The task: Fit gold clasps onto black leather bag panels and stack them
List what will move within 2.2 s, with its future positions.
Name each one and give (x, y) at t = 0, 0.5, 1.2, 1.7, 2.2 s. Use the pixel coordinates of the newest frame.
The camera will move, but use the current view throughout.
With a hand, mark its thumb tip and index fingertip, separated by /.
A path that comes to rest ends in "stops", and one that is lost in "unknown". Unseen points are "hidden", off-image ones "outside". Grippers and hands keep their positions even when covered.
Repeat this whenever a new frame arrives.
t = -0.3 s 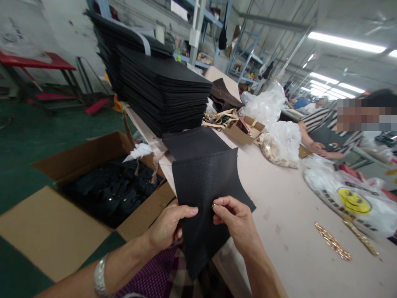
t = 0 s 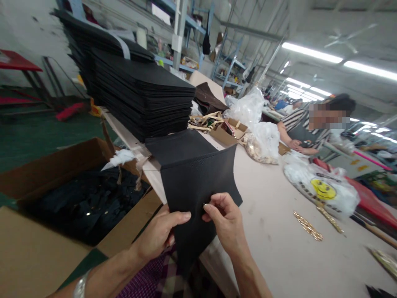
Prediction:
black leather panel: (197, 199) (221, 189) (255, 250) stops
bunch of gold clasps: hidden hidden (245, 280) (244, 285) (246, 290)
small gold clasp: (205, 206) hidden hidden hidden (254, 250)
right hand: (203, 203)/(208, 202) (241, 209)/(247, 207) (311, 236)/(303, 226) (305, 223)/(301, 222) (265, 250)/(262, 253)

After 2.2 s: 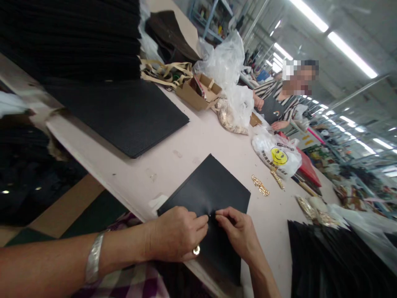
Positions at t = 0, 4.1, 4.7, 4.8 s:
black leather panel: (127, 113) (135, 115) (150, 160) (164, 193)
bunch of gold clasps: (196, 250) (147, 147) (166, 211) (160, 214)
left hand: (197, 249)/(207, 230) (152, 168)/(148, 154) (157, 208)/(156, 210) (167, 271)/(166, 271)

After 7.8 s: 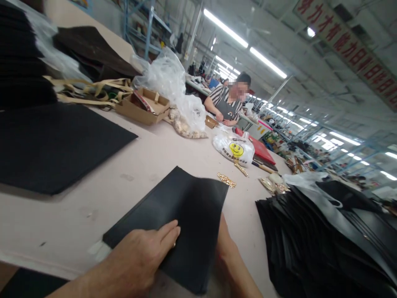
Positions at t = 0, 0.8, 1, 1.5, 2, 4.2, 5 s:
bunch of gold clasps: hidden (166, 266) (169, 263) (170, 270) (170, 271) (172, 256) hidden
left hand: (147, 256)/(181, 229) outside/(164, 264) outside/(164, 264) outside/(164, 267) outside/(164, 267) (174, 262)/(184, 251) (150, 254)/(158, 245)

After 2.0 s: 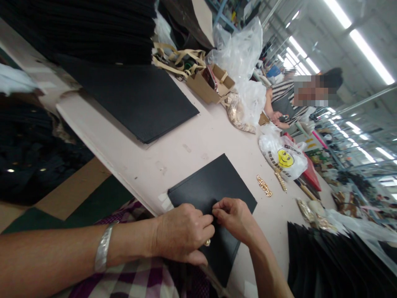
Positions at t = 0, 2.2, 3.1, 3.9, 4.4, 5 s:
black leather panel: (138, 99) (138, 99) (138, 99) (146, 104) (186, 179) (201, 236)
bunch of gold clasps: (207, 243) (222, 236) hidden (153, 128) (179, 235) (136, 237)
left hand: (204, 264)/(204, 237) (225, 243)/(230, 237) (199, 221)/(204, 217) (154, 136)/(151, 130) (168, 233)/(172, 234) (160, 243)/(161, 234)
right hand: (217, 211)/(213, 215) (300, 292)/(298, 269) (208, 221)/(203, 210) unknown

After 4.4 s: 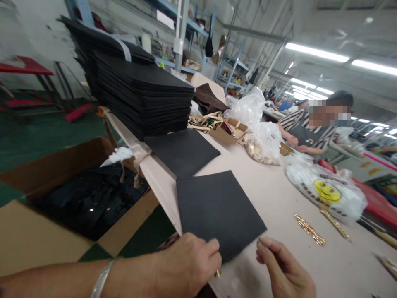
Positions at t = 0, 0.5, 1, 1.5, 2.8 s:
black leather panel: (217, 214) (240, 282) (245, 283) (247, 285) (254, 248)
bunch of gold clasps: (217, 272) (182, 267) hidden hidden hidden
small gold clasp: hidden (235, 258) (232, 260) (234, 267) hidden
left hand: (207, 269)/(211, 270) (201, 277)/(200, 270) (237, 262)/(236, 257) (236, 257)/(234, 253) (229, 269)/(252, 273)

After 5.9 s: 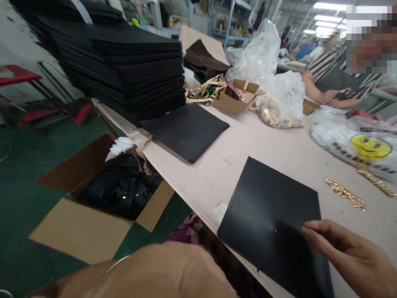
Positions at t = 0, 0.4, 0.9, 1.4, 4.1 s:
black leather panel: (276, 228) (276, 228) (276, 228) (276, 228) outside
bunch of gold clasps: hidden hidden (246, 231) (244, 224) hidden
small gold clasp: (275, 231) hidden hidden hidden outside
right hand: (307, 233)/(303, 231) (279, 232)/(277, 236) (279, 229)/(278, 235) (279, 228)/(280, 236) unknown

